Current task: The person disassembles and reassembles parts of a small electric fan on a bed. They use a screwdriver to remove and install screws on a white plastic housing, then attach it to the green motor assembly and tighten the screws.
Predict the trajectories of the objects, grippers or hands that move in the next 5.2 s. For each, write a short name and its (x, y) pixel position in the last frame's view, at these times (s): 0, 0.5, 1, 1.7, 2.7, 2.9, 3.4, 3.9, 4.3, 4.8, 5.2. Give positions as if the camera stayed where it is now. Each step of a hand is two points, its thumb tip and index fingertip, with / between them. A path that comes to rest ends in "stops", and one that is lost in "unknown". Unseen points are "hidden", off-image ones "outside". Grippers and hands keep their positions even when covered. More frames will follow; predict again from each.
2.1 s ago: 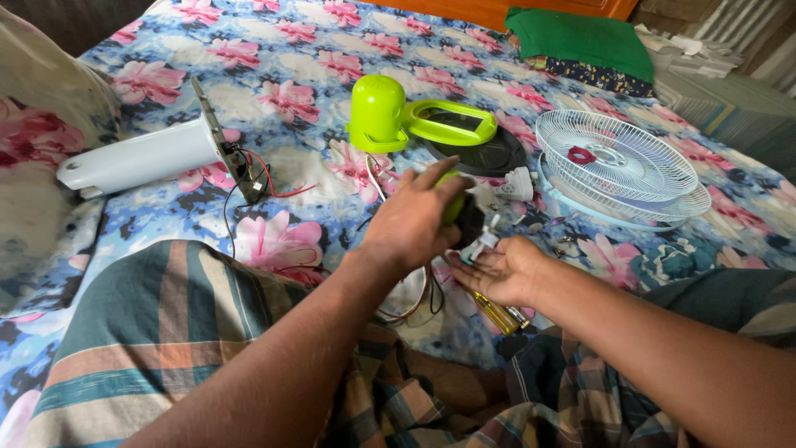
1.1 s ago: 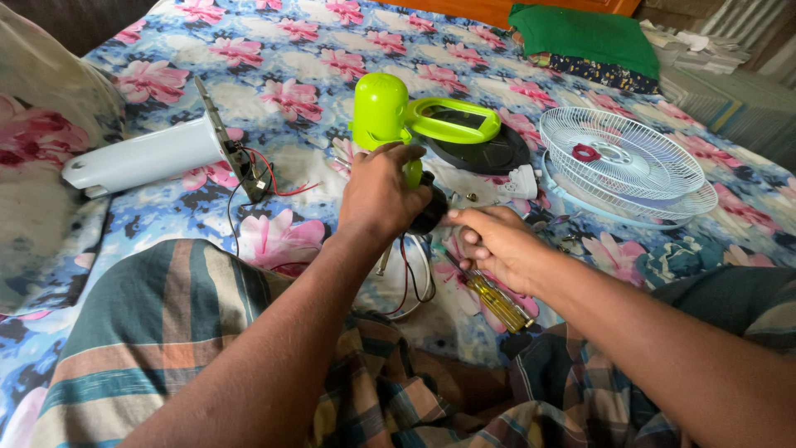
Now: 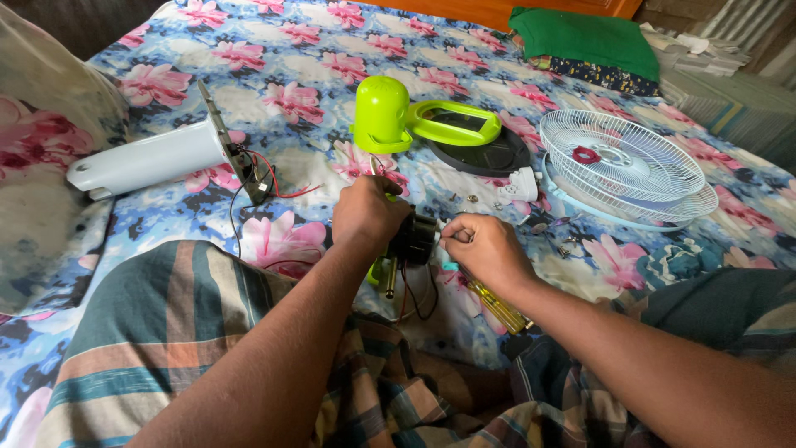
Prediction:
green and black fan motor assembly with white gearbox: (410, 238) (410, 240) (409, 239) (406, 239) (398, 237) (395, 236) (396, 241) stops
left hand: (405, 208)/(394, 190) (406, 209)/(395, 192) (403, 208)/(394, 193) (392, 210)/(390, 194) (412, 215)/(373, 198) (408, 210)/(370, 200) (405, 217)/(383, 207) (407, 218)/(389, 207) stops
right hand: (446, 243)/(448, 238) (443, 245)/(450, 235) (446, 246)/(454, 236) (538, 224)/(534, 219) (511, 242)/(515, 238) (502, 225)/(503, 223) (431, 236)/(428, 227) (434, 240)/(434, 230) (434, 239)/(429, 231) (426, 238)/(433, 228) (431, 234)/(436, 229)

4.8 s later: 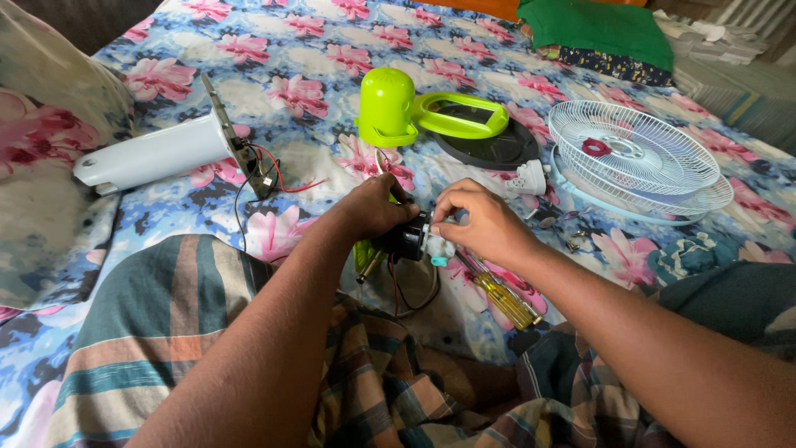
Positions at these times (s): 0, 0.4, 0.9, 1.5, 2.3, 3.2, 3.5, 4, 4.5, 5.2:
small thin screwdriver: (505, 287) (505, 287) (505, 287) (486, 216) (473, 228) stops
left hand: (415, 213)/(399, 201) (417, 215)/(398, 200) (416, 211)/(415, 184) (402, 203)/(409, 193) (398, 203)/(403, 193) (404, 204)/(411, 195) (402, 204)/(410, 194) (403, 204)/(412, 195) (404, 209)/(413, 203) (405, 211)/(410, 204)
right hand: (435, 231)/(443, 220) (440, 227)/(445, 222) (504, 287)/(503, 280) (505, 228)/(504, 220) (484, 238)/(483, 228) (473, 231)/(479, 245) (479, 232)/(480, 240) (479, 236)/(484, 229) (473, 230)/(481, 240) (476, 233)/(482, 241)

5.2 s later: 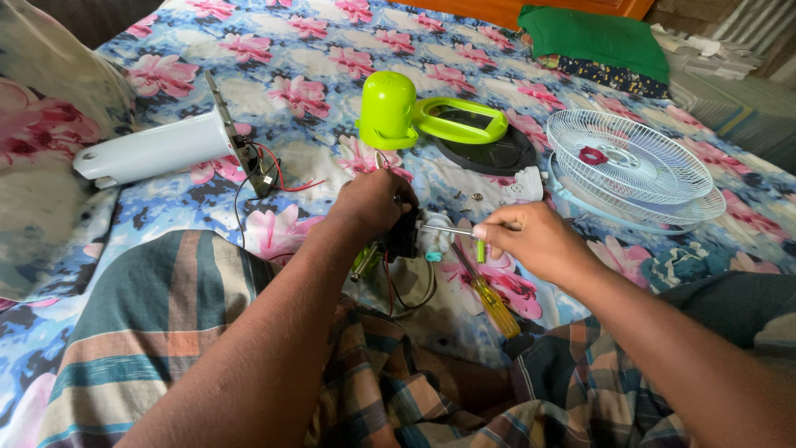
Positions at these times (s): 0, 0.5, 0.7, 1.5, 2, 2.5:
small thin screwdriver: (475, 233) (471, 239) (478, 245) (476, 250) stops
left hand: (407, 211)/(413, 204) (407, 211)/(413, 204) (409, 213)/(416, 206) (408, 214)/(415, 206) (412, 219)/(419, 211) (421, 252)/(421, 218)
right hand: (478, 234)/(484, 242) (473, 239)/(481, 249) (475, 233)/(480, 256) (471, 242)/(474, 262) (467, 248)/(470, 267) (457, 268)/(469, 260)

